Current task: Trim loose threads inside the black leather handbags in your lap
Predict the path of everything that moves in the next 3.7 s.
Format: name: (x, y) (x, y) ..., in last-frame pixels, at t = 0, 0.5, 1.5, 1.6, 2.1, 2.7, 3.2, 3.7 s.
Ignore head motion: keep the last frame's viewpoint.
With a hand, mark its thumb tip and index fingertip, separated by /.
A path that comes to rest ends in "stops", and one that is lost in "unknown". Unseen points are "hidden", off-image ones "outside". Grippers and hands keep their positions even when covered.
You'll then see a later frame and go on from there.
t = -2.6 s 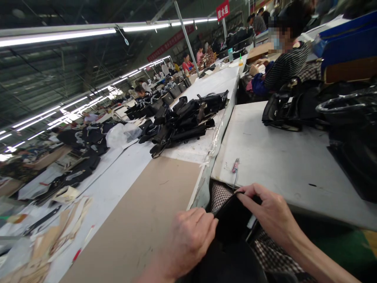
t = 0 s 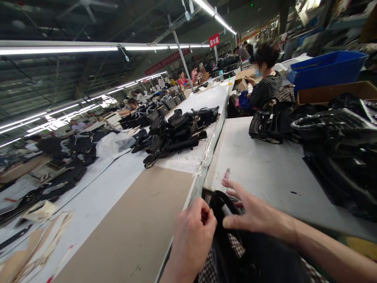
black leather handbag with white label: (242, 248) (243, 245) (247, 243) (247, 242) (245, 240) (236, 238) (236, 243) (232, 251)
left hand: (208, 213)/(208, 221) (211, 222)/(230, 210) (228, 202)/(225, 208) (228, 201)/(226, 207) (229, 201)/(226, 208) (225, 201)/(223, 208) (225, 204)/(222, 209) (223, 214)/(211, 211)
right hand: (224, 222)/(220, 185) (269, 239)/(239, 219) (256, 223)/(253, 213) (256, 222)/(254, 214) (254, 222)/(252, 216) (249, 216)/(253, 223) (248, 216)/(247, 209) (228, 219)/(232, 232)

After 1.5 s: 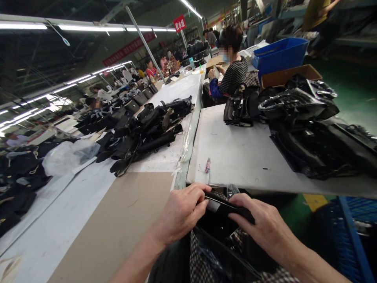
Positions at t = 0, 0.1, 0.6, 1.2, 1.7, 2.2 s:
black leather handbag with white label: (227, 240) (227, 239) (224, 238) (215, 238) (216, 244) (210, 259)
left hand: (205, 201)/(202, 208) (204, 200)/(202, 207) (205, 200)/(203, 209) (201, 201)/(199, 210) (201, 203)/(197, 212) (199, 217)/(184, 219)
right hand: (235, 213)/(231, 204) (235, 213)/(232, 205) (232, 213)/(230, 208) (227, 209)/(232, 215) (226, 209)/(225, 201) (204, 221)/(210, 233)

